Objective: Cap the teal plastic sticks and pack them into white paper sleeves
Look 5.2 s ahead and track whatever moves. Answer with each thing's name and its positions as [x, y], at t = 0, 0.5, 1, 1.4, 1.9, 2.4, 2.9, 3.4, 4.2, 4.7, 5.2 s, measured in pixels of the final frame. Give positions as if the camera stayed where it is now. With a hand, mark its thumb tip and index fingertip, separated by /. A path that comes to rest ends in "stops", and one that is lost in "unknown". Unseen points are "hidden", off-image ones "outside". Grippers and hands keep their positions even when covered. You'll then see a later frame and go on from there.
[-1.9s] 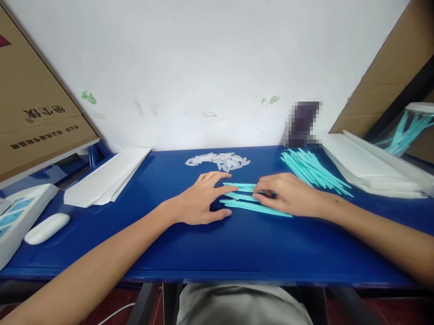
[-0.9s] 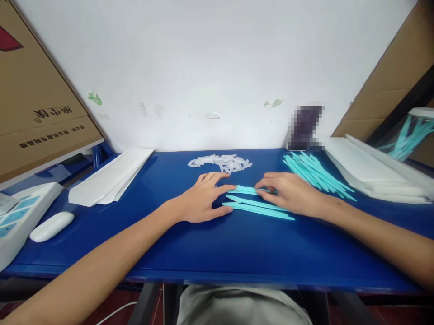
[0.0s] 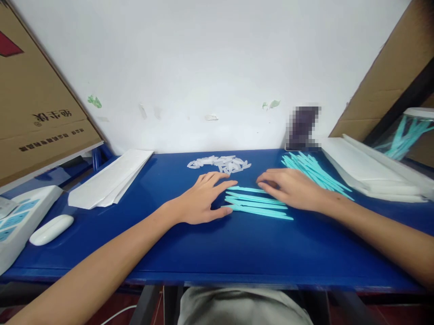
teal plastic stick: hidden hidden [294, 176] [279, 183] [252, 186] [252, 186] [253, 185] [253, 184] [255, 184] [254, 192] [254, 192]
left hand: [234, 211]/[240, 184] [233, 208]/[237, 190] [233, 207]/[238, 187] [232, 206]/[237, 186] [222, 178]/[224, 166] [227, 188]/[231, 179] [230, 197]/[236, 189] [230, 194]/[234, 189] [231, 196]/[235, 187] [235, 212]/[244, 199] [234, 194]/[237, 180]
right hand: [261, 184]/[257, 185] [293, 172]/[303, 175] [294, 178]/[297, 181] [279, 185]/[286, 187] [254, 187]/[254, 190] [256, 180]/[251, 181] [259, 192]/[257, 195] [262, 197]/[266, 198] [259, 191]/[264, 195] [257, 196]/[257, 196] [291, 169]/[296, 168]

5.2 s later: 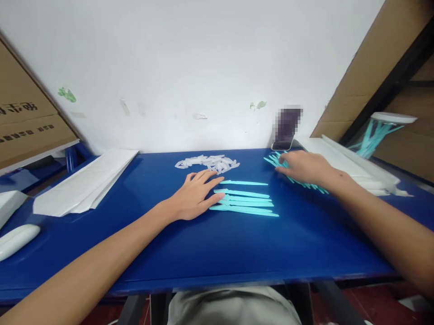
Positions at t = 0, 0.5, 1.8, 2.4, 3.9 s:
teal plastic stick: hidden [275, 169] [244, 183] [240, 180] [236, 181]
left hand: [222, 195]/[226, 180] [213, 185]/[219, 178] [209, 181]/[212, 183] [217, 180]/[218, 182] [205, 191]/[201, 192]
right hand: [277, 168]/[282, 167] [274, 169]/[277, 173] [250, 183]/[249, 186] [241, 180]/[240, 183] [248, 191]/[246, 194]

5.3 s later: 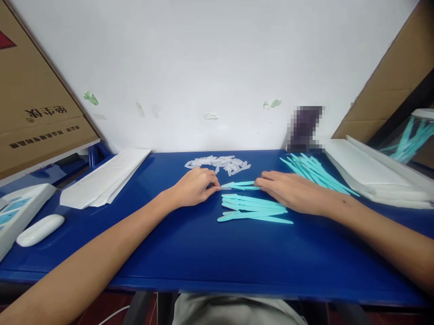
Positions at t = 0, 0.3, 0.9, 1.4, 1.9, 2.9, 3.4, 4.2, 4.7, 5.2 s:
teal plastic stick: hidden hidden hidden hidden hidden [249, 199] [249, 199] [249, 199] [252, 199] [255, 176]
small translucent cap: hidden hidden hidden [212, 181] [217, 183] [222, 192] [227, 192] stops
small translucent cap: hidden hidden hidden hidden hidden hidden hidden [228, 174] [213, 187] [216, 181]
left hand: [218, 188]/[218, 192] [219, 188]/[218, 192] [210, 174]/[213, 172] [215, 182]/[212, 183] [213, 183]/[217, 186] [219, 195]/[216, 196] [226, 194]/[222, 196] [218, 179]/[231, 176] [213, 191]/[210, 188] [216, 184]/[212, 184]
right hand: [263, 188]/[258, 192] [267, 186]/[259, 190] [254, 189]/[251, 186] [259, 200]/[259, 205] [264, 194]/[268, 201] [264, 192]/[267, 198] [256, 192]/[259, 196] [257, 200]/[257, 203] [261, 201]/[265, 204] [264, 179]/[255, 176]

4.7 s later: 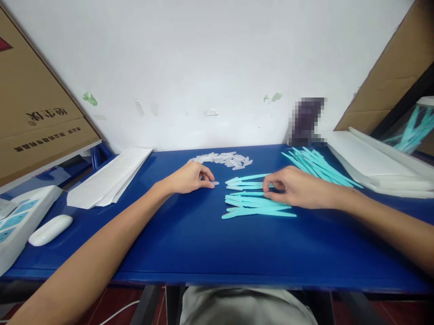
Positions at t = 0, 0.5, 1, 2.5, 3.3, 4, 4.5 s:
teal plastic stick: [256, 193] [258, 170] [256, 183] [254, 184] stops
teal plastic stick: hidden [252, 198] [252, 198] [252, 198] [252, 197] [254, 182] [251, 191]
small translucent cap: [216, 183] [218, 177] [224, 184] [231, 184] [232, 182] hidden hidden
small translucent cap: hidden hidden hidden hidden [220, 165] [218, 186] [224, 192]
left hand: [216, 187]/[213, 184] [219, 180]/[215, 179] [220, 186]/[225, 185] [231, 185]/[227, 187] [216, 171]/[225, 165] [216, 185]/[218, 186] [221, 193]/[220, 194]
right hand: [265, 195]/[268, 197] [267, 173]/[257, 171] [267, 185]/[260, 186] [258, 186]/[254, 181] [260, 202]/[262, 206] [261, 187]/[264, 191] [262, 194]/[262, 197]

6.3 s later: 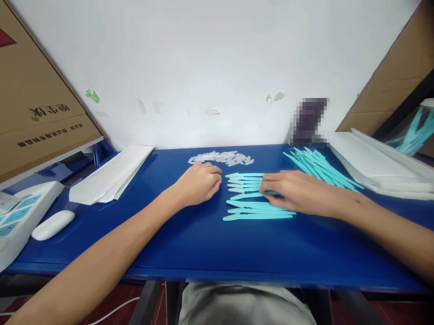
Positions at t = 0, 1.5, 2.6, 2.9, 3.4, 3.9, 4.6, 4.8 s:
teal plastic stick: [255, 203] [255, 203] [255, 202] [255, 202] [265, 196] stops
small translucent cap: [220, 177] [231, 195] stops
small translucent cap: hidden hidden hidden [214, 166] [220, 175] [220, 185] [232, 199] [232, 197]
left hand: [220, 182]/[219, 185] [231, 197]/[226, 197] [212, 174]/[214, 164] [213, 174]/[217, 170] [217, 180]/[222, 176] [220, 189]/[217, 189] [225, 201]/[225, 204] [225, 200]/[224, 203]

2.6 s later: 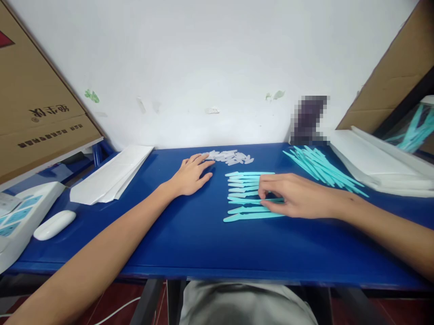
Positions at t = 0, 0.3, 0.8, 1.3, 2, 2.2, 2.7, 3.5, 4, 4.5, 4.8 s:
teal plastic stick: [256, 200] [256, 201] [265, 194] [261, 196] [265, 195] [262, 195] [257, 196] [253, 191] stops
teal plastic stick: [256, 202] [256, 202] [256, 202] [256, 202] [256, 202] [256, 202] [256, 202] [256, 202] [263, 202] [267, 194] [262, 196]
small translucent cap: hidden [214, 165] [220, 174] [220, 184] [232, 198] [233, 196] [235, 197] [232, 192] stops
small translucent cap: hidden hidden hidden hidden hidden hidden hidden [197, 166] [225, 200] [231, 200] [231, 199]
left hand: [212, 173]/[214, 163] [213, 174]/[217, 169] [218, 179]/[223, 175] [220, 188]/[217, 188] [225, 200]/[225, 203] [225, 199]/[225, 202] [233, 200]/[226, 202] [194, 166]/[196, 169] [225, 202]/[220, 206] [230, 202]/[225, 205] [232, 202]/[224, 205]
right hand: [265, 203]/[268, 205] [264, 199]/[271, 202] [275, 200]/[280, 202] [273, 203]/[280, 208] [272, 199]/[277, 203] [268, 199]/[276, 203] [263, 196]/[267, 202] [264, 197]/[261, 198] [271, 204]/[275, 204] [271, 197]/[272, 200] [274, 198]/[269, 201]

